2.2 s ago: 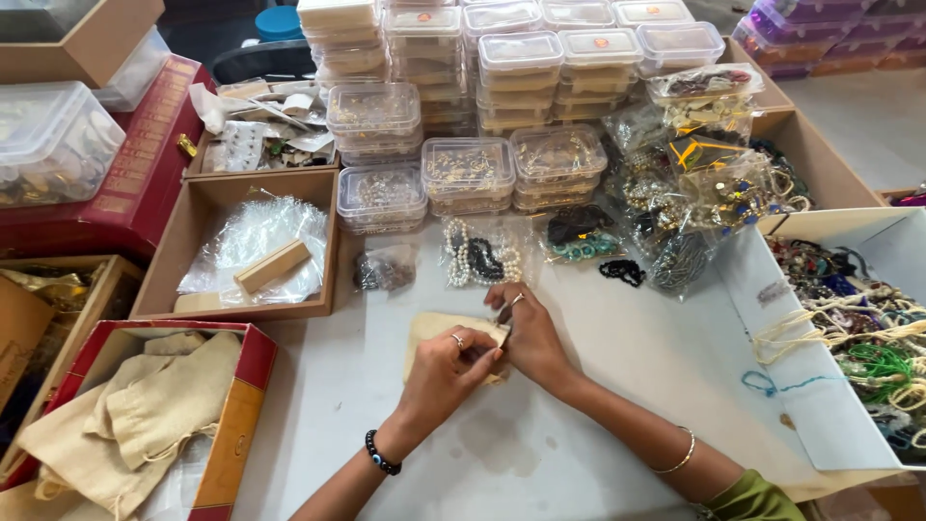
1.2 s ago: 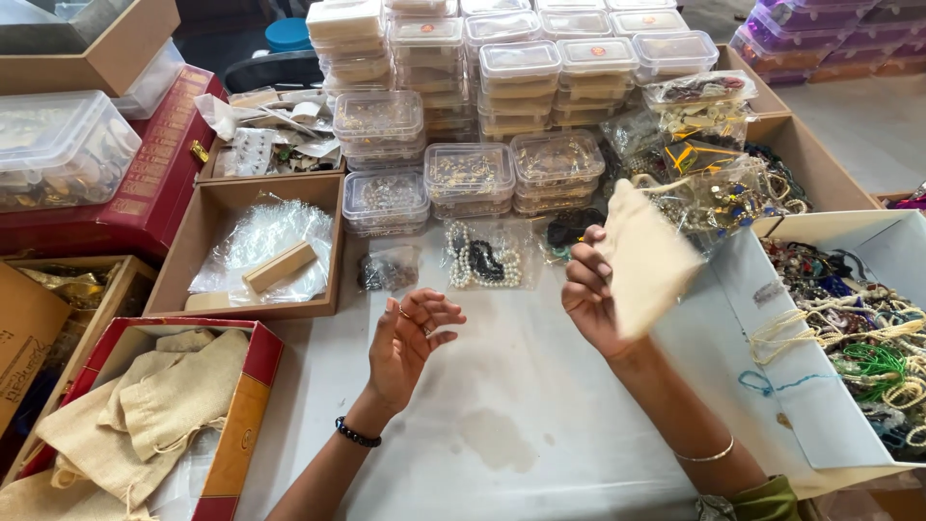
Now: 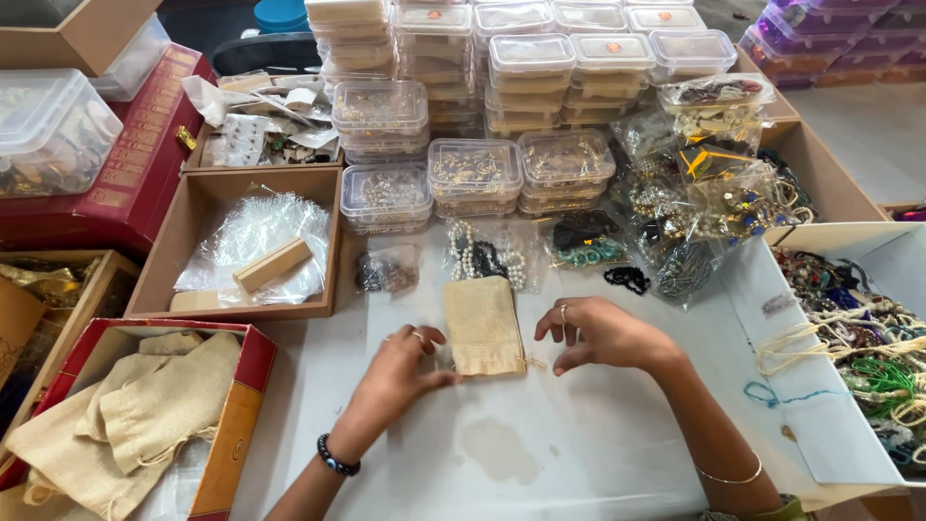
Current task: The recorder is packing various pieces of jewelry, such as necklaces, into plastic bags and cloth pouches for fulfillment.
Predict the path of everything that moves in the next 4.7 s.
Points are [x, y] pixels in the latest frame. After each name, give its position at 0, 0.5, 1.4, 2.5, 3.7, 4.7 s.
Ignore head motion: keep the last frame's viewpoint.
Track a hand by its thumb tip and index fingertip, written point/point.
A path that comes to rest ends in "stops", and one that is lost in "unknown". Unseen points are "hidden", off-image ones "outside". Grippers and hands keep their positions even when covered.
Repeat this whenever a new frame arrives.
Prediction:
beige cloth drawstring pouch: [483, 327] [482, 324] [472, 326] [477, 325] [474, 329] [486, 354]
left hand: [456, 382]/[440, 342] [444, 352]/[448, 343] [444, 382]/[467, 370] [463, 394]/[476, 370] [476, 396]/[474, 384] [470, 367]/[470, 354]
right hand: [554, 373]/[536, 342] [531, 353]/[524, 344] [495, 367]/[484, 368] [509, 373]/[493, 362] [509, 365]/[498, 361] [511, 348]/[508, 346]

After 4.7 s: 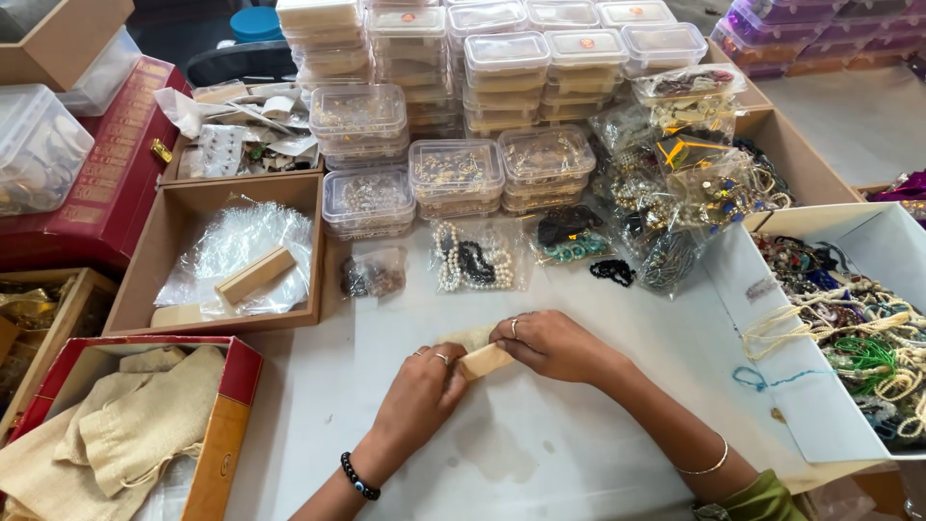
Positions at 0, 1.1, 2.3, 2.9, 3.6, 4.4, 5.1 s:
beige cloth drawstring pouch: [477, 355] [489, 358] [474, 356] [477, 355] [529, 345] [498, 347] [483, 330]
small clear plastic lidded box: hidden hidden hidden hidden [499, 346] [491, 337] [485, 327]
right hand: [501, 348]/[499, 346] [493, 359]/[481, 333] [488, 352]/[481, 334] [494, 349]/[484, 332] [537, 318]/[529, 302] [518, 348]/[510, 288] [513, 357]/[502, 315]

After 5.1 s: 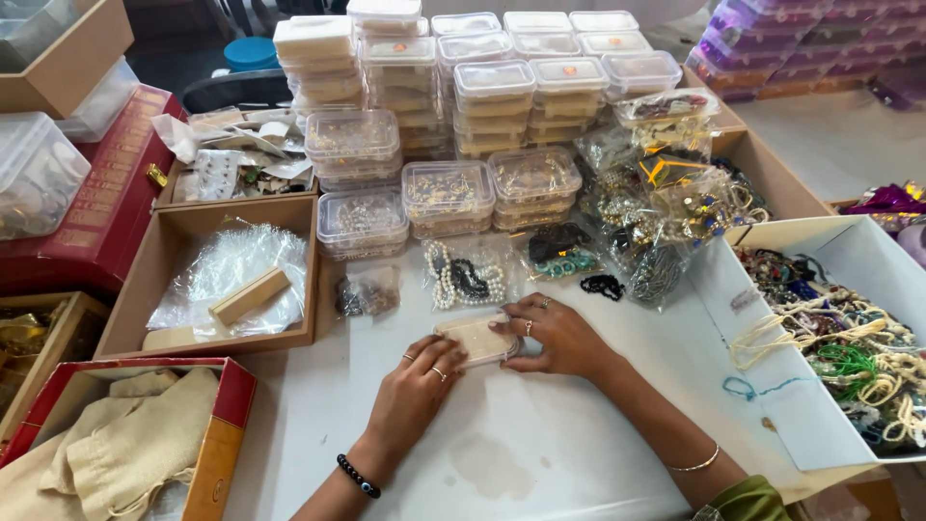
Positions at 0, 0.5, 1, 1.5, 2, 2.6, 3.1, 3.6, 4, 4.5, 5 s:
small clear plastic lidded box: [479, 340] [407, 101] [383, 18] [389, 29] stops
small clear bag of brown beads: [373, 292] [373, 292] [373, 292] [367, 284] [483, 349] [489, 351] [501, 353] [472, 363] [474, 366] hidden hidden
beige cloth drawstring pouch: [142, 439] [142, 439] [142, 439] [142, 439] [142, 439] [114, 433] [407, 336] [415, 355] [415, 365] [426, 372] [469, 353]
left hand: [459, 376]/[464, 352] [418, 352]/[415, 333] [418, 351]/[415, 326] [385, 326]/[370, 306] [347, 353]/[339, 335] [85, 445]/[25, 449] [457, 377]/[442, 344] [441, 363]/[444, 364] [456, 373]/[454, 375] [478, 391]/[476, 388] [470, 403]/[465, 373]
right hand: [507, 368]/[496, 327] [428, 123]/[431, 78] [401, 36]/[408, 3] [371, 266]/[361, 260] [490, 337]/[481, 321] [510, 353]/[508, 348] [521, 360]/[523, 338] [480, 364]/[482, 353] [483, 356]/[488, 351] [482, 378]/[489, 345] [497, 360]/[492, 325]

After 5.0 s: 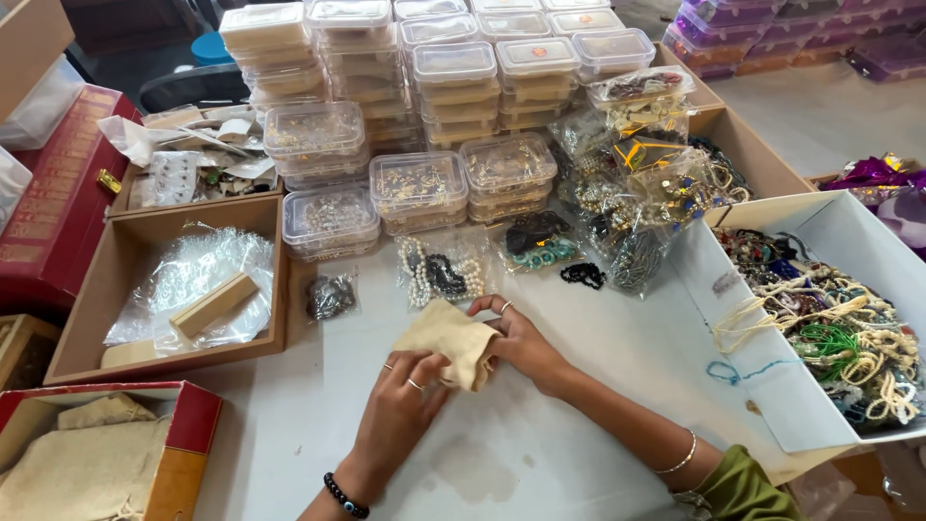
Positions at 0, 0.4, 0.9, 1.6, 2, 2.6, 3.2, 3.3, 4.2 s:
beige cloth drawstring pouch: [449, 343] [462, 365] [651, 318] [470, 345] [466, 340] [462, 353] [460, 352] [459, 352] [470, 355]
left hand: [451, 393]/[444, 363] [443, 386]/[440, 370] [401, 351]/[410, 340] [449, 404]/[448, 384] [438, 383]/[436, 376] [420, 387]/[423, 375] [460, 400]/[455, 338] [460, 397]/[441, 330] [452, 399]/[461, 384]
right hand: [477, 348]/[472, 314] [479, 354]/[481, 333] [591, 338]/[544, 326] [536, 379]/[518, 346] [522, 354]/[517, 347] [524, 399]/[530, 372] [482, 384]/[474, 374] [485, 384]/[480, 374] [502, 391]/[492, 375]

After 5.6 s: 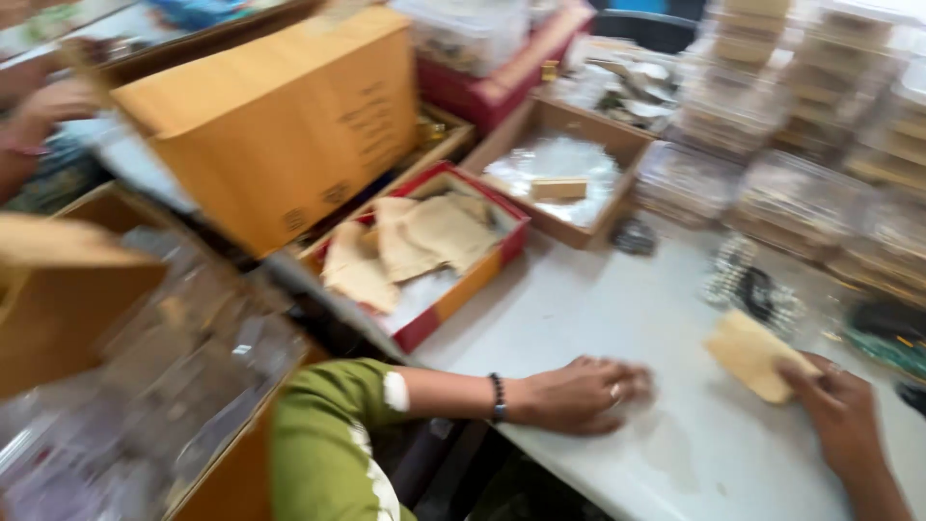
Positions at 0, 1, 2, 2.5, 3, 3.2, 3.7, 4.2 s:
beige cloth drawstring pouch: [758, 356] [753, 368] [747, 432] [749, 423] [735, 431] [734, 429] [738, 431] [744, 421]
small clear plastic box with red sticker: hidden [201, 303] [739, 406] [731, 390] [742, 398] [741, 399] [745, 425] [747, 415]
left hand: [621, 420]/[645, 392] [147, 282]/[139, 280] [751, 396]/[766, 385] [680, 421]/[701, 422] [673, 416]/[698, 419] [658, 430]/[693, 430] [678, 416]/[688, 411] [692, 423]/[733, 384]
right hand: [787, 369]/[785, 363] [779, 373]/[780, 366] [766, 426]/[802, 445] [772, 414]/[785, 403] [761, 416]/[790, 428] [746, 418]/[786, 432] [770, 454]/[767, 401] [745, 493]/[757, 410]

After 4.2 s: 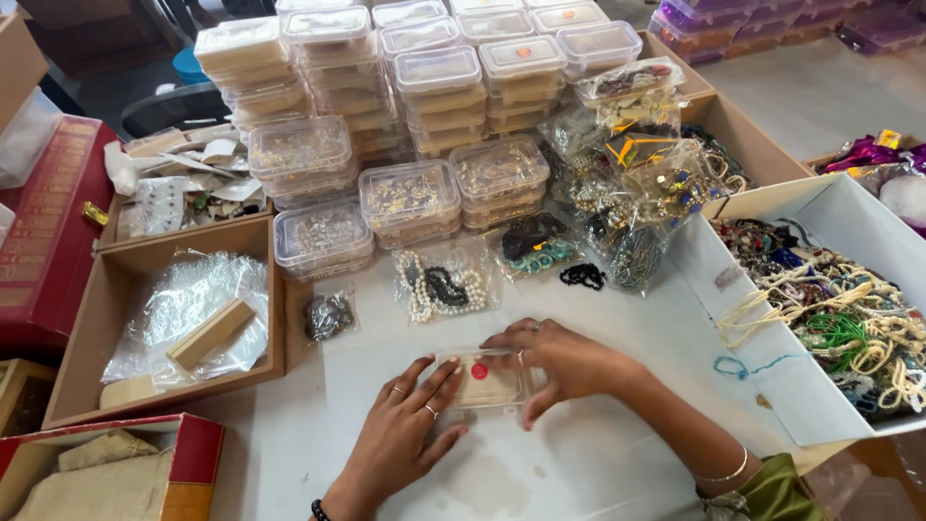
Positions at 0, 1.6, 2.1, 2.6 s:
small clear plastic box with red sticker: [482, 379] outside stops
left hand: [460, 427]/[455, 370] outside outside/[388, 2] outside

